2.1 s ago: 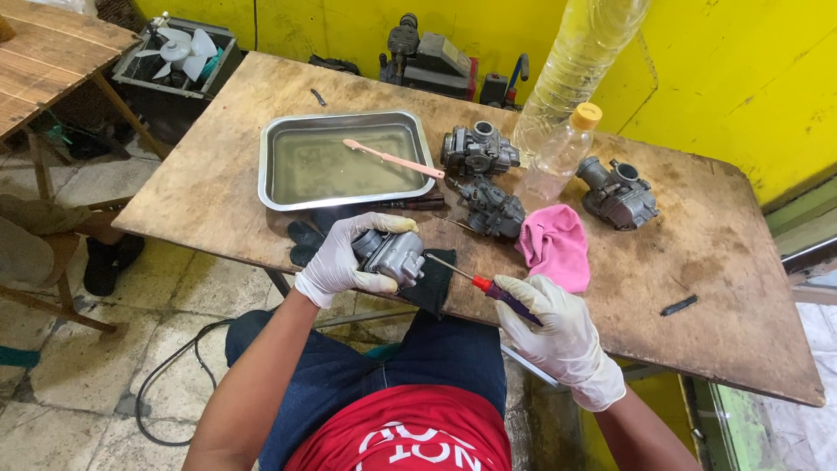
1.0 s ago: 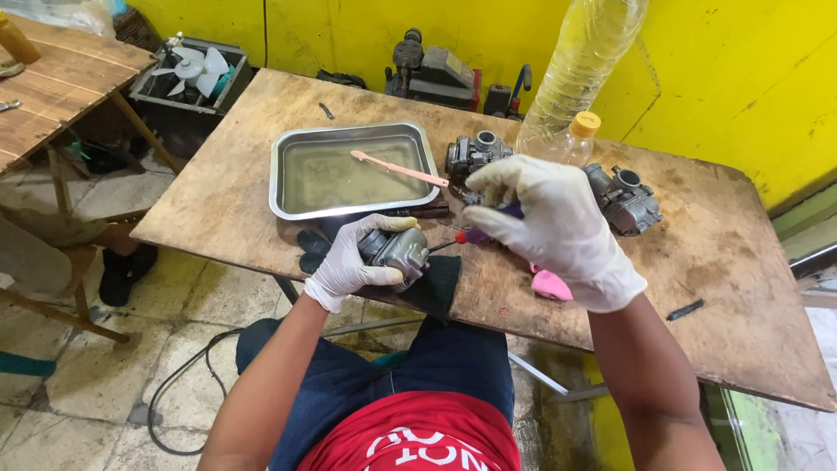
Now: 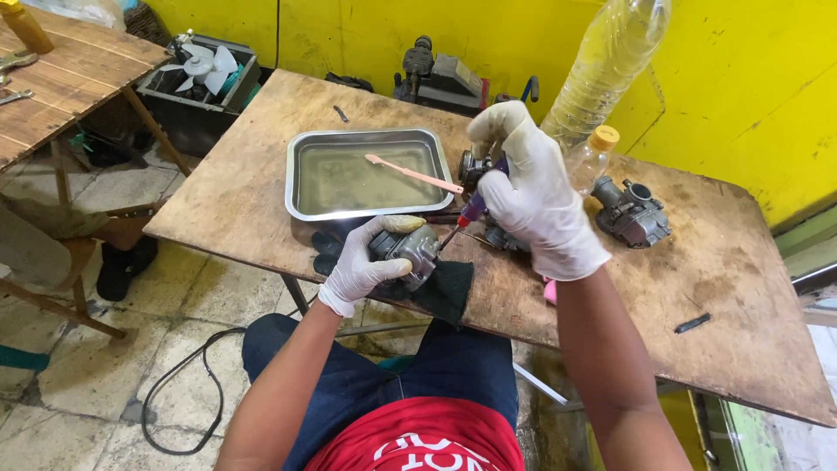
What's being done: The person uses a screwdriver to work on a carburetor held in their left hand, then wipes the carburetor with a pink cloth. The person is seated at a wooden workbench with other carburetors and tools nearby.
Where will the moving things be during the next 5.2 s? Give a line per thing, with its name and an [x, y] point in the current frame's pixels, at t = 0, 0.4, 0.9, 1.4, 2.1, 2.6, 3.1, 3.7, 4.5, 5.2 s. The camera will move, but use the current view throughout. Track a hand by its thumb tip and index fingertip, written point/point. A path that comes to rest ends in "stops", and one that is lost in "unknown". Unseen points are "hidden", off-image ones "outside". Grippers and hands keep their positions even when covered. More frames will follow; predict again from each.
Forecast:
silver carburetor: [408, 254] [407, 253] [405, 255] [405, 255] [406, 261] [411, 264] [410, 264] [438, 266] [434, 289] [439, 289]
screwdriver with purple and red handle: [469, 213] [467, 210] [475, 214] [476, 221] [489, 249] [501, 261] [503, 261] [509, 251] [519, 288] [515, 288]
left hand: [415, 269]/[414, 226] [415, 266]/[414, 224] [412, 264]/[411, 224] [410, 268]/[411, 229] [410, 283]/[416, 237] [411, 286]/[418, 241] [410, 285]/[417, 240] [456, 281]/[449, 264] [446, 306]/[430, 272] [451, 307]/[442, 252]
right hand: [500, 178]/[472, 134] [471, 162]/[464, 145] [500, 182]/[521, 136] [504, 190]/[531, 144] [516, 257]/[558, 208] [529, 262]/[570, 229] [540, 263]/[587, 222] [545, 262]/[557, 244] [554, 302]/[573, 290] [550, 307]/[559, 285]

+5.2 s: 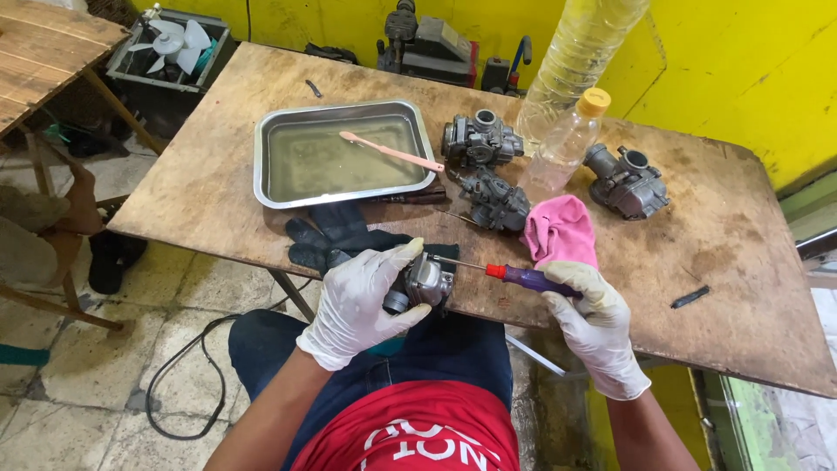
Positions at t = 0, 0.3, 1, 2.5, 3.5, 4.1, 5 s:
right hand: [542, 292]/[551, 268] [531, 296]/[543, 277] [532, 298]/[539, 277] [536, 293]/[560, 245] [537, 275]/[534, 271] [526, 282]/[532, 287] [525, 281]/[521, 265]

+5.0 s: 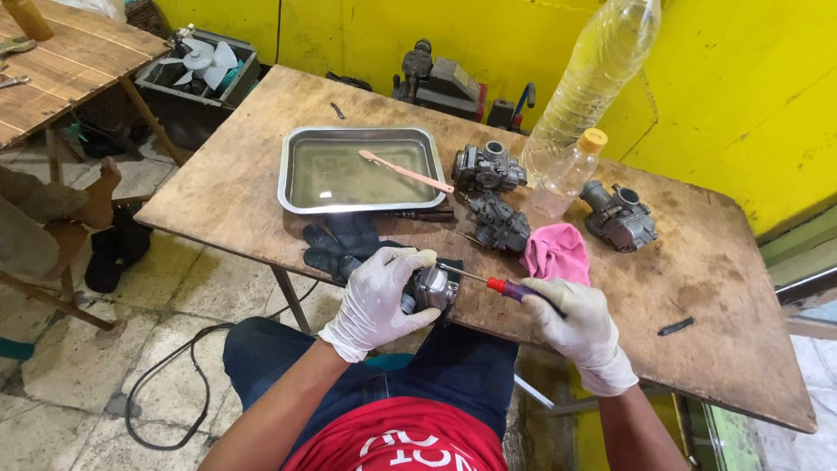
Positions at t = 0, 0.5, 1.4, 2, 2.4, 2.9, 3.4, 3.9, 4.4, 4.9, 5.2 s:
right hand: [524, 297]/[522, 282] [536, 297]/[543, 286] [545, 296]/[542, 286] [548, 278]/[554, 279] [537, 297]/[558, 270] [532, 294]/[539, 284] [526, 297]/[538, 276] [530, 298]/[534, 280] [539, 300]/[529, 276] [535, 293]/[511, 268] [514, 294]/[514, 268]

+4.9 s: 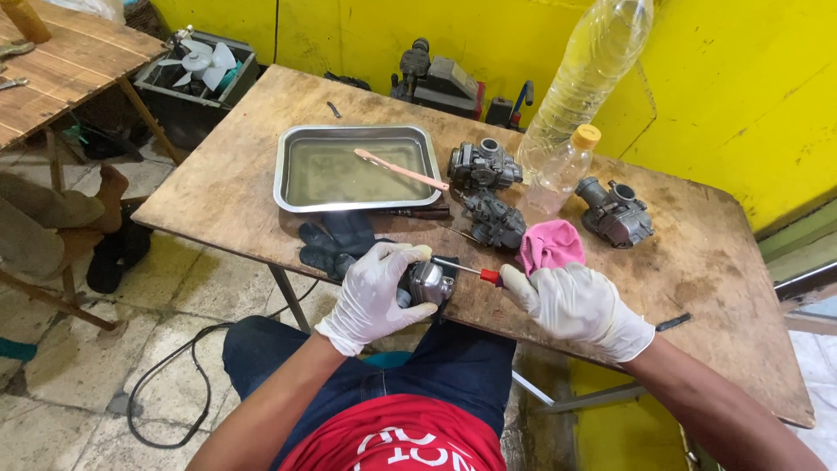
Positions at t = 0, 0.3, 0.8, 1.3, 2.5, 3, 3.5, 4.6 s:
screwdriver with purple and red handle: [497, 277] [497, 275] [498, 273] [518, 280] [496, 279] [496, 271] [496, 269] [448, 264]
left hand: [434, 304]/[426, 254] [434, 304]/[426, 253] [434, 304]/[427, 255] [436, 307]/[424, 257] [440, 308]/[425, 256] [437, 307]/[426, 256] [438, 303]/[427, 250] [436, 312]/[416, 275]
right hand: [529, 289]/[505, 264] [508, 290]/[509, 264] [512, 283]/[507, 269] [532, 296]/[528, 272] [519, 289]/[513, 273] [515, 277]/[513, 261] [508, 282]/[508, 260] [457, 291]/[461, 256]

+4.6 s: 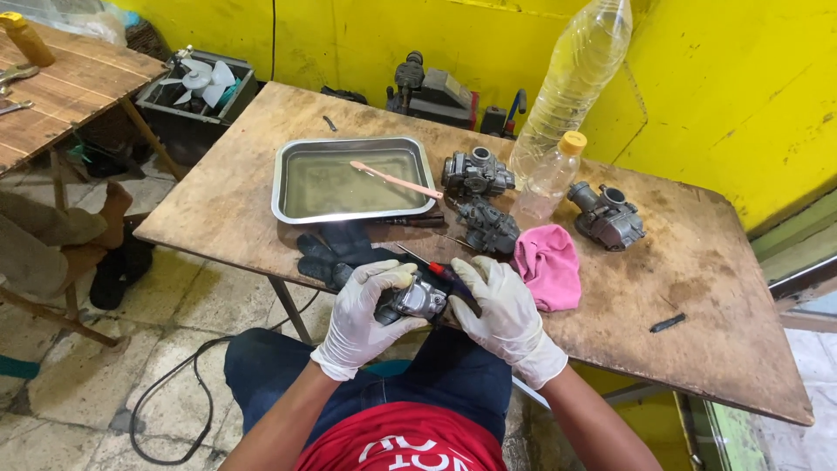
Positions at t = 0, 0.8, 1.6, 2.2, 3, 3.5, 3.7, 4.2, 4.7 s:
silver carburetor: [413, 301] [408, 297] [406, 296] [415, 211] [429, 108] [443, 115] [447, 120] [446, 132] [443, 134]
left hand: [429, 318]/[408, 282] [427, 313]/[406, 266] [429, 331]/[386, 257] [403, 316]/[338, 249] [401, 314]/[369, 257] [402, 315]/[374, 256] stops
right hand: [451, 297]/[454, 262] [415, 323]/[425, 262] [405, 324]/[406, 266] [416, 236]/[422, 185] [426, 114]/[438, 82] [437, 125]/[447, 95] [445, 129]/[452, 101] [439, 151]/[440, 118] [444, 146]/[435, 119]

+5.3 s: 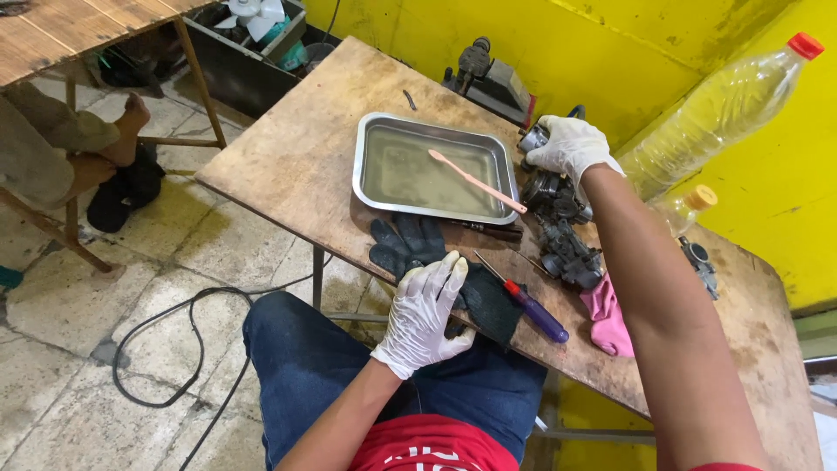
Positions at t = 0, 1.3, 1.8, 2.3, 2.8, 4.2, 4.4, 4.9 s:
silver carburetor: [538, 140] [533, 142] [536, 149] [546, 148] [546, 148] [574, 124] [576, 225] [485, 332]
left hand: [468, 328]/[466, 262] [467, 328]/[466, 261] [467, 328]/[466, 261] [472, 332]/[462, 262] [470, 331]/[461, 262] [482, 349]/[453, 263] [463, 363]/[428, 255] [474, 357]/[478, 288]
right hand: [526, 156]/[535, 131] [516, 154]/[526, 120] [532, 127]/[541, 107] [752, 205]/[736, 182] [804, 271]/[827, 250] [560, 161]/[570, 92] [564, 258]/[598, 208] [463, 383]/[505, 338]

